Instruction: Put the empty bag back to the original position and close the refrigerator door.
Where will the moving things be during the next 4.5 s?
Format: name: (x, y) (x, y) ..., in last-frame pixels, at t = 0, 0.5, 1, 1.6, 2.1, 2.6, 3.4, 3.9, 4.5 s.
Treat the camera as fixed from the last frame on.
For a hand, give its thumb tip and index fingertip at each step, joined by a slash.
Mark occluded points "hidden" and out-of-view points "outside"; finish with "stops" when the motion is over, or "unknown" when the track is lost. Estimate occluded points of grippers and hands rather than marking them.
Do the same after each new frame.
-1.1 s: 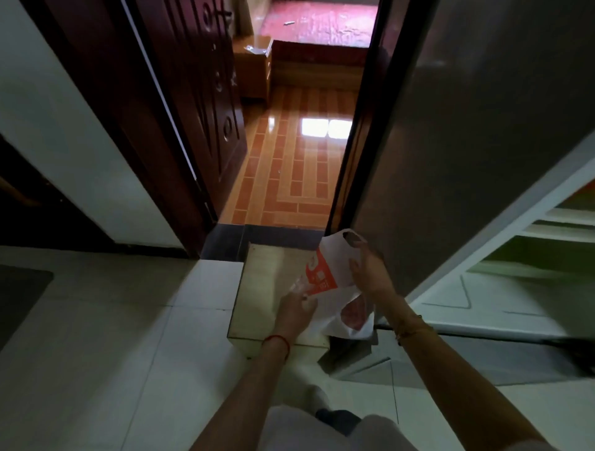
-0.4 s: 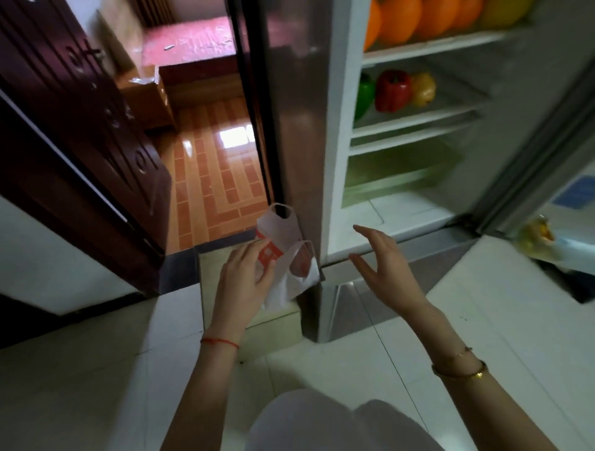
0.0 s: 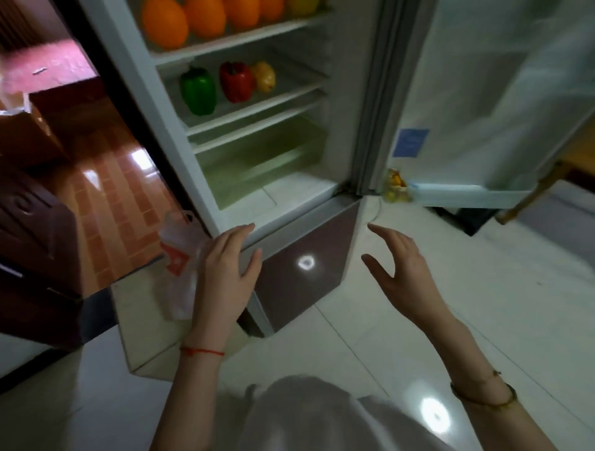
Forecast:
dark red refrigerator door with white inner shelves: (493, 98) (493, 98) (493, 98) (493, 98) (517, 35) (575, 57) (490, 102) (403, 79) (322, 36)
left hand: (256, 250)/(252, 227) (459, 222)/(454, 194) outside outside outside outside outside (545, 292)/(515, 262) (313, 243)/(252, 216)
right hand: (363, 258)/(368, 226) (575, 251)/(585, 222) outside outside outside outside outside (546, 251)/(556, 185) (339, 218)/(323, 162)

